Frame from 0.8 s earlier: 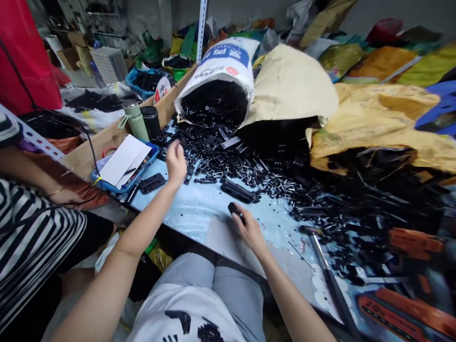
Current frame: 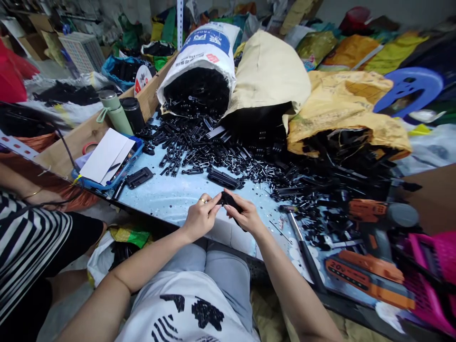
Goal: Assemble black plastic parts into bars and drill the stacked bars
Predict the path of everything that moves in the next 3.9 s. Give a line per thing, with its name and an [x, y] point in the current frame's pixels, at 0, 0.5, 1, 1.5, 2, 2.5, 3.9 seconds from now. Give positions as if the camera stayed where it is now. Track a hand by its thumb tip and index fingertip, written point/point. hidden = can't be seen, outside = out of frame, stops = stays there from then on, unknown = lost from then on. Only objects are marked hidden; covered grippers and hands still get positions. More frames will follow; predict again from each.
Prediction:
long black plastic housing: [234, 208] [218, 215] [220, 222] [220, 222] [220, 222] [218, 223] [210, 216]
short black plastic strut: [219, 201] [202, 206] [204, 225] stops
forked black plastic arm: hidden hidden hidden [276, 168] [254, 188] [259, 204] [273, 237]
left hand: [217, 204]/[220, 192] [206, 203]/[205, 197] [204, 215]/[197, 200] [237, 187]/[252, 175] [195, 130]/[187, 108] [218, 221]/[222, 219] [230, 234]/[228, 216]
right hand: [227, 205]/[223, 188] [224, 204]/[223, 193] [324, 152]/[327, 156] [264, 178]/[266, 180] [249, 196]/[253, 198] [259, 205]/[263, 207] [238, 233]/[241, 230]

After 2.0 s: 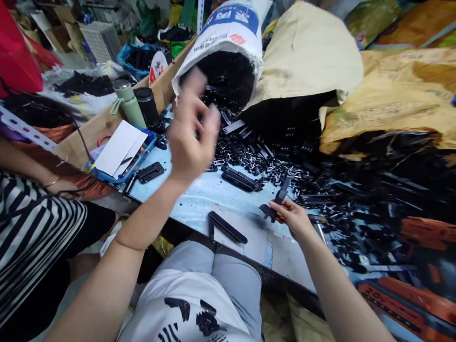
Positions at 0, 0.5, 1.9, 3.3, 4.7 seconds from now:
long black plastic housing: [229, 227] [229, 230] [221, 221] [232, 225] [231, 226]
short black plastic strut: [211, 226] [211, 226] [211, 226] [211, 226] [219, 236]
forked black plastic arm: [279, 199] [281, 216] [303, 265] [295, 265] [295, 265]
left hand: [213, 129]/[205, 102] [230, 228]/[234, 226] [242, 244]/[241, 224] [251, 170]/[253, 167] [227, 236]/[220, 236]
right hand: [268, 203]/[272, 206] [279, 214]/[283, 217] [252, 244]/[255, 240] [275, 191]/[271, 185] [259, 237]/[252, 236]

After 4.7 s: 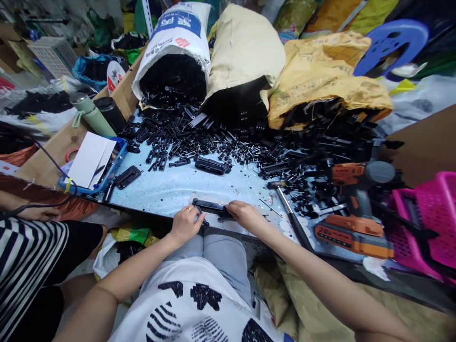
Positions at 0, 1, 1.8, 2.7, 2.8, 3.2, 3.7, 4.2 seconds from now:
long black plastic housing: [210, 207] [217, 209] [236, 267] [212, 165] stops
long black plastic housing: hidden hidden hidden hidden hidden [245, 163] [220, 199] [217, 198]
short black plastic strut: hidden hidden hidden hidden hidden [191, 167] [201, 194] [203, 196]
left hand: [204, 214]/[200, 217] [209, 216]/[213, 206] [213, 270]/[233, 253] [190, 162]/[192, 158] [185, 161]/[187, 159] [191, 171]/[191, 165] [199, 196]/[203, 187] [204, 200]/[208, 188]
right hand: [231, 209]/[227, 210] [227, 225]/[233, 207] [258, 256]/[233, 231] [218, 121]/[227, 121] [223, 122]/[228, 123] [235, 181]/[234, 177] [218, 203]/[216, 190] [211, 201]/[208, 185]

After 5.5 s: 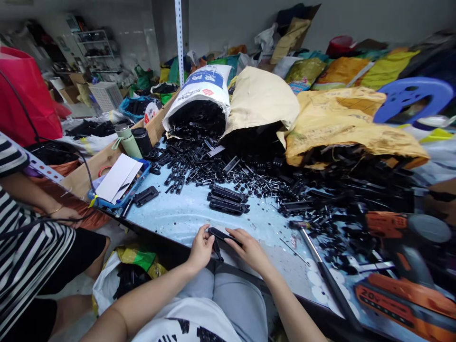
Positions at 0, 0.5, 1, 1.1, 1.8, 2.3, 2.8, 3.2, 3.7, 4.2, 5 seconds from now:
forked black plastic arm: hidden hidden hidden hidden [286, 191] [259, 255] [260, 251] [256, 250] [263, 257] stops
left hand: [213, 236]/[210, 226] [212, 238]/[209, 225] [212, 237]/[214, 224] [212, 237]/[214, 223] [226, 242]/[235, 238] [245, 263]/[240, 242] [240, 263]/[235, 246] [245, 203]/[245, 199] [240, 188]/[241, 184] [205, 228]/[205, 228] [216, 237]/[215, 229]
right hand: [228, 239]/[224, 230] [245, 228]/[241, 220] [298, 166]/[306, 162] [303, 163]/[315, 160] [284, 200]/[288, 199] [252, 264]/[256, 262] [253, 260]/[255, 257] [257, 261]/[259, 255] [263, 201]/[261, 199] [262, 213]/[259, 211] [249, 247]/[244, 246]

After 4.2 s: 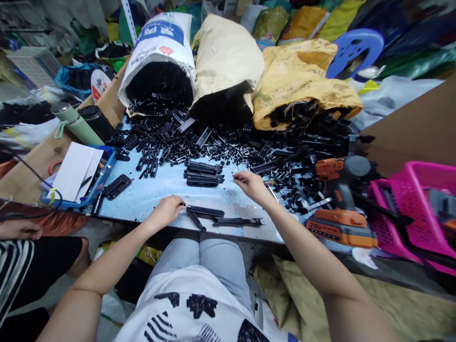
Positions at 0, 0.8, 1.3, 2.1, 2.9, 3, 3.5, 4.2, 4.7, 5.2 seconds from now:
long black plastic housing: [206, 212] [207, 214] [210, 214] [223, 228] [205, 168] stops
long black plastic housing: hidden hidden [204, 138] [204, 138] [206, 133] [214, 138] [227, 199] [216, 200] [214, 209] [182, 168]
short black plastic strut: hidden hidden hidden hidden hidden [185, 148] [208, 192] [206, 198] [168, 193] [150, 165]
left hand: [183, 207]/[184, 207] [196, 213]/[194, 206] [212, 227]/[214, 210] [223, 246]/[219, 213] [178, 147]/[184, 145] [185, 157]/[189, 152] [207, 194]/[211, 188] [204, 202]/[207, 189] [161, 178]/[169, 174] [145, 171]/[147, 163]
right hand: [234, 181]/[232, 180] [225, 214]/[221, 214] [228, 226]/[226, 213] [216, 196]/[211, 184] [206, 135]/[209, 132] [212, 141]/[212, 139] [226, 194]/[223, 183] [215, 206]/[209, 189] [215, 184]/[200, 184] [181, 151]/[175, 148]

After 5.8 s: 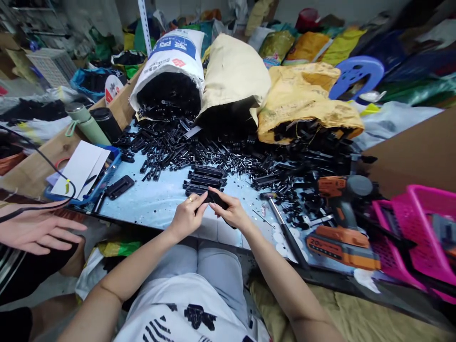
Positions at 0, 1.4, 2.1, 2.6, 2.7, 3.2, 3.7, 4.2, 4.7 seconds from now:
long black plastic housing: [220, 204] hidden [207, 216] [207, 216] [207, 216] [207, 216] [207, 216] [208, 220] [210, 216]
short black plastic strut: [202, 200] hidden [194, 224] [194, 224] [194, 224] [194, 224] [194, 224] hidden hidden
yellow woven sack: [306, 106] [306, 106] [306, 106] [299, 102] [298, 101] [298, 81] [312, 106] stops
right hand: [210, 205]/[207, 187] [131, 175]/[119, 149] [310, 130]/[332, 118] unknown

